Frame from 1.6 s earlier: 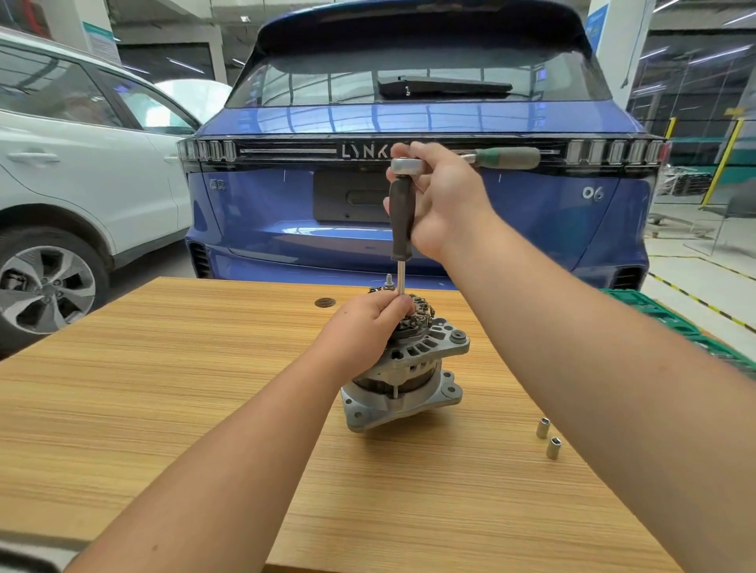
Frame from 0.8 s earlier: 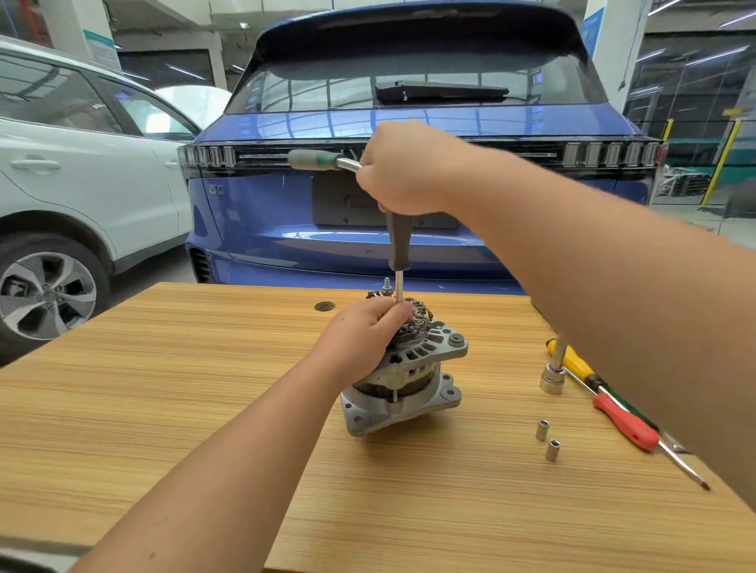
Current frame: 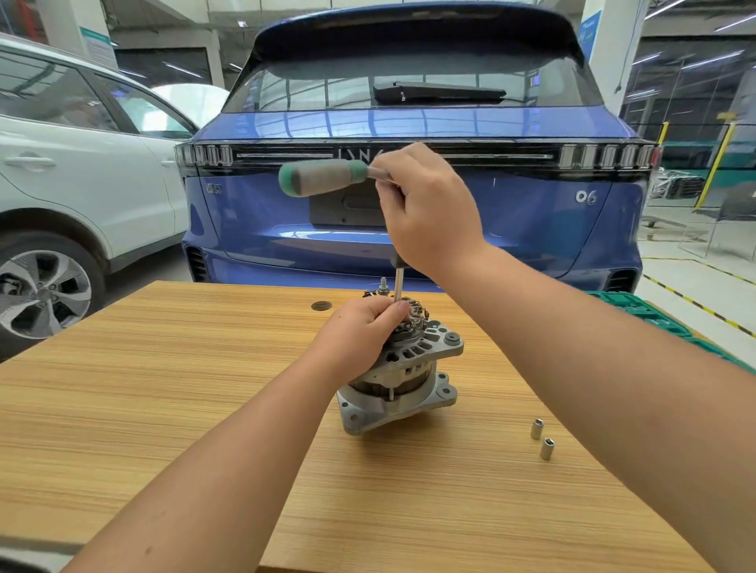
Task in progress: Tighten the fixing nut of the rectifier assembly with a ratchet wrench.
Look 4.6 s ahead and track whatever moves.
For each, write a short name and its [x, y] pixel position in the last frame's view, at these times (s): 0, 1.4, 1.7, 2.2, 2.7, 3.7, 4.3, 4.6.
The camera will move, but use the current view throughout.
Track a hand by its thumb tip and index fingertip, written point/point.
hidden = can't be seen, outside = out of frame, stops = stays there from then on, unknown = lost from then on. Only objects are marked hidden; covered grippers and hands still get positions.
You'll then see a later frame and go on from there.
green-handled ratchet wrench with black socket driver: [372, 172] [346, 177] [345, 172] [392, 181] [387, 174] [397, 176] [335, 177] [363, 160]
left hand: [402, 297]/[408, 316] [399, 299]/[393, 322] [400, 299]/[397, 321] [404, 299]/[399, 328] [405, 297]/[402, 321] [403, 299]/[401, 323] [398, 289]/[410, 322] [395, 283]/[413, 307]
right hand: [386, 177]/[376, 173] [344, 186]/[349, 172] [350, 174]/[356, 171] [376, 168]/[370, 173] [391, 179]/[380, 176] [393, 151]/[390, 151] [337, 179]/[344, 167] [377, 162]/[393, 183]

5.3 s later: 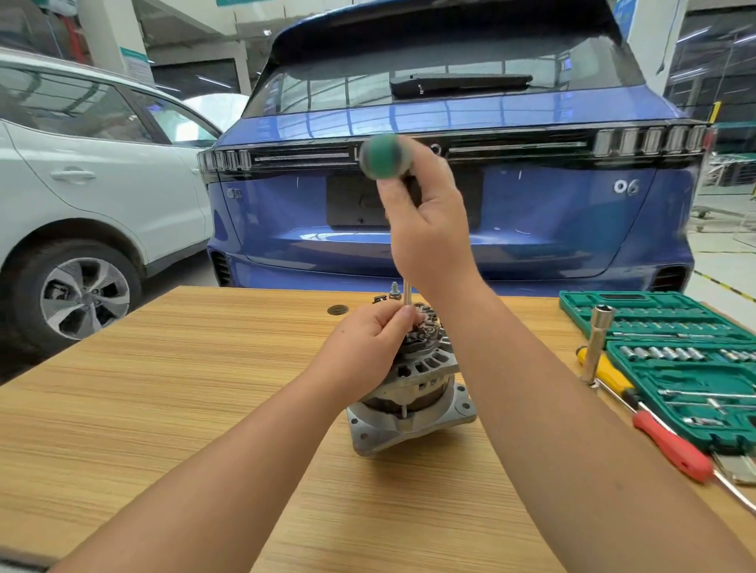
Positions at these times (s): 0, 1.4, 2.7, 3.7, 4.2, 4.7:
green-handled ratchet wrench with black socket driver: [385, 158] [397, 172] [404, 168] [351, 164] [378, 176] [365, 178]
left hand: [408, 304]/[424, 324] [427, 303]/[433, 318] [415, 291]/[429, 325] [418, 296]/[425, 327] stops
right hand: [391, 175]/[372, 151] [391, 158]/[391, 166] [381, 164]/[373, 169] [356, 160]/[361, 156] [358, 172]/[346, 179] [378, 185]/[359, 174]

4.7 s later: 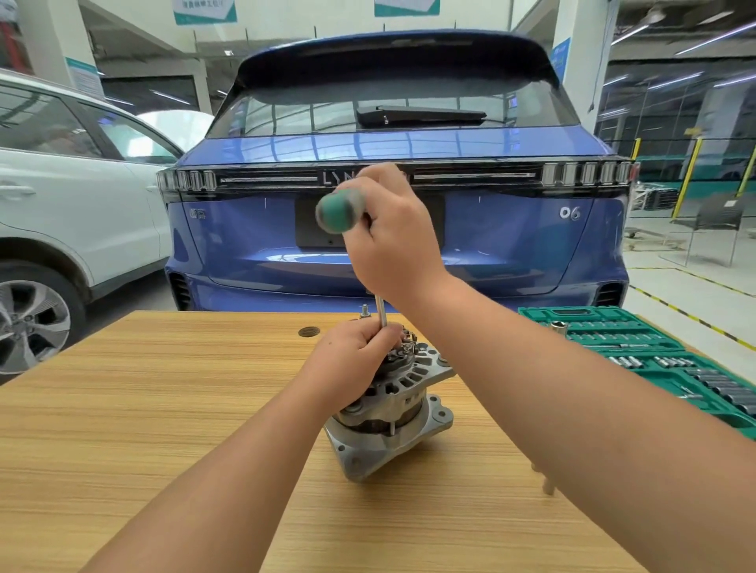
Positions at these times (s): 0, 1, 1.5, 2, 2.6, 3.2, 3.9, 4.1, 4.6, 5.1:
green-handled ratchet wrench with black socket driver: [344, 209] [377, 201] [351, 197] [321, 195] [379, 202] [336, 199] [390, 201] [374, 210] [323, 207] [385, 206]
right hand: [356, 216]/[338, 205] [370, 184]/[349, 186] [339, 202]/[348, 205] [337, 188]/[369, 216] [379, 181]/[380, 177] [329, 206]/[334, 187] [377, 187]/[370, 189] [372, 185]/[361, 178] [320, 213]/[324, 189] [362, 192]/[356, 202]

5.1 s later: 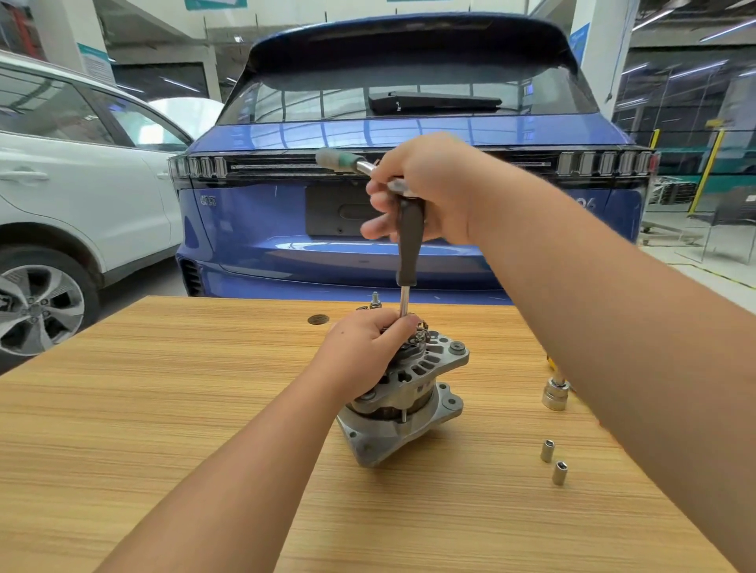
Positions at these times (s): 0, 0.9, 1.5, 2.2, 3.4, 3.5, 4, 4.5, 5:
green-handled ratchet wrench with black socket driver: [402, 189] [361, 181] [409, 188] [383, 179] [393, 182] [372, 185] [336, 190] [398, 201] [395, 185]
right hand: [378, 175]/[371, 185] [359, 186]/[355, 172] [383, 174]/[373, 178] [377, 186]/[377, 179] [398, 183]/[381, 167] [378, 189]/[370, 178] [340, 191]/[337, 185] [374, 180]/[372, 195] [406, 162]/[395, 148]

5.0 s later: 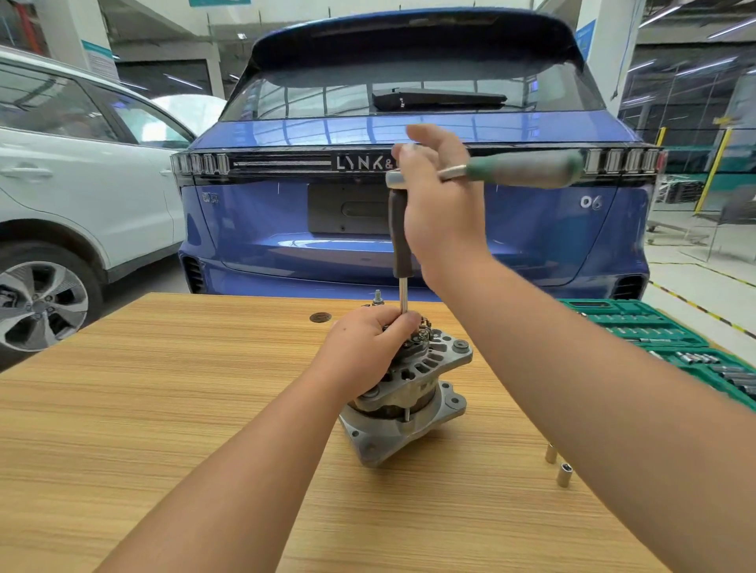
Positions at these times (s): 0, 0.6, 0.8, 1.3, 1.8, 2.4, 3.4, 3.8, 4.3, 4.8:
green-handled ratchet wrench with black socket driver: [398, 181] [383, 182] [393, 184] [417, 161] [405, 153] [413, 190] [358, 181] [388, 164] [440, 176] [351, 173]
left hand: [413, 309]/[414, 337] [354, 280]/[373, 306] [331, 292]/[363, 311] [331, 310]/[358, 325] [384, 364]/[369, 342] [386, 367]/[375, 352] [405, 311]/[392, 295] [417, 303]/[423, 324] [413, 309]/[423, 331] [416, 314]/[428, 330]
right hand: [409, 157]/[399, 143] [368, 171]/[392, 204] [371, 165]/[389, 204] [398, 128]/[412, 172] [376, 116]/[401, 158] [384, 150]/[401, 191] [338, 184]/[379, 194] [408, 176]/[408, 198] [404, 170]/[385, 148] [381, 168]/[394, 191]

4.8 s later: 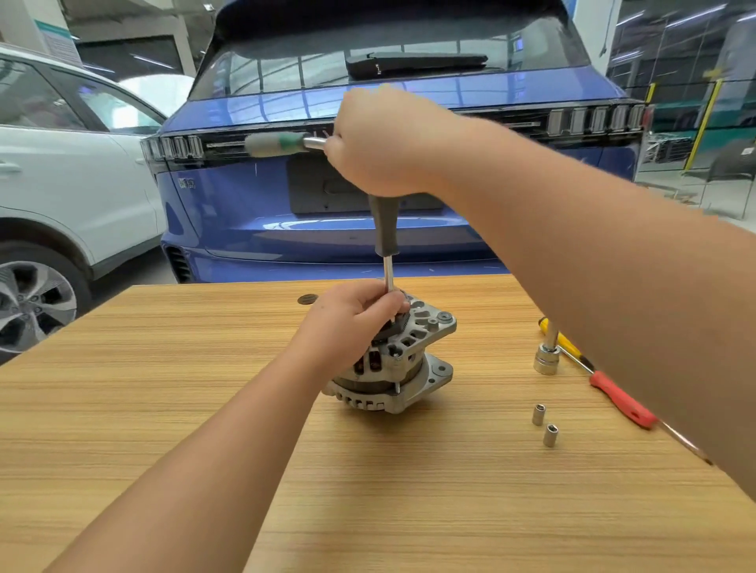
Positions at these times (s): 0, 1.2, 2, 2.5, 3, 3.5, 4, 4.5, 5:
green-handled ratchet wrench with black socket driver: [317, 143] [310, 146] [310, 147] [309, 145] [384, 148] [322, 139] [386, 150] [369, 152] [399, 147]
right hand: [349, 136]/[364, 161] [349, 140]/[352, 158] [318, 152]/[324, 152] [338, 144]/[346, 169] [394, 124]/[393, 110] [338, 137]/[360, 177] [381, 127]/[364, 122] [385, 136]/[357, 115] [395, 153]/[379, 142]

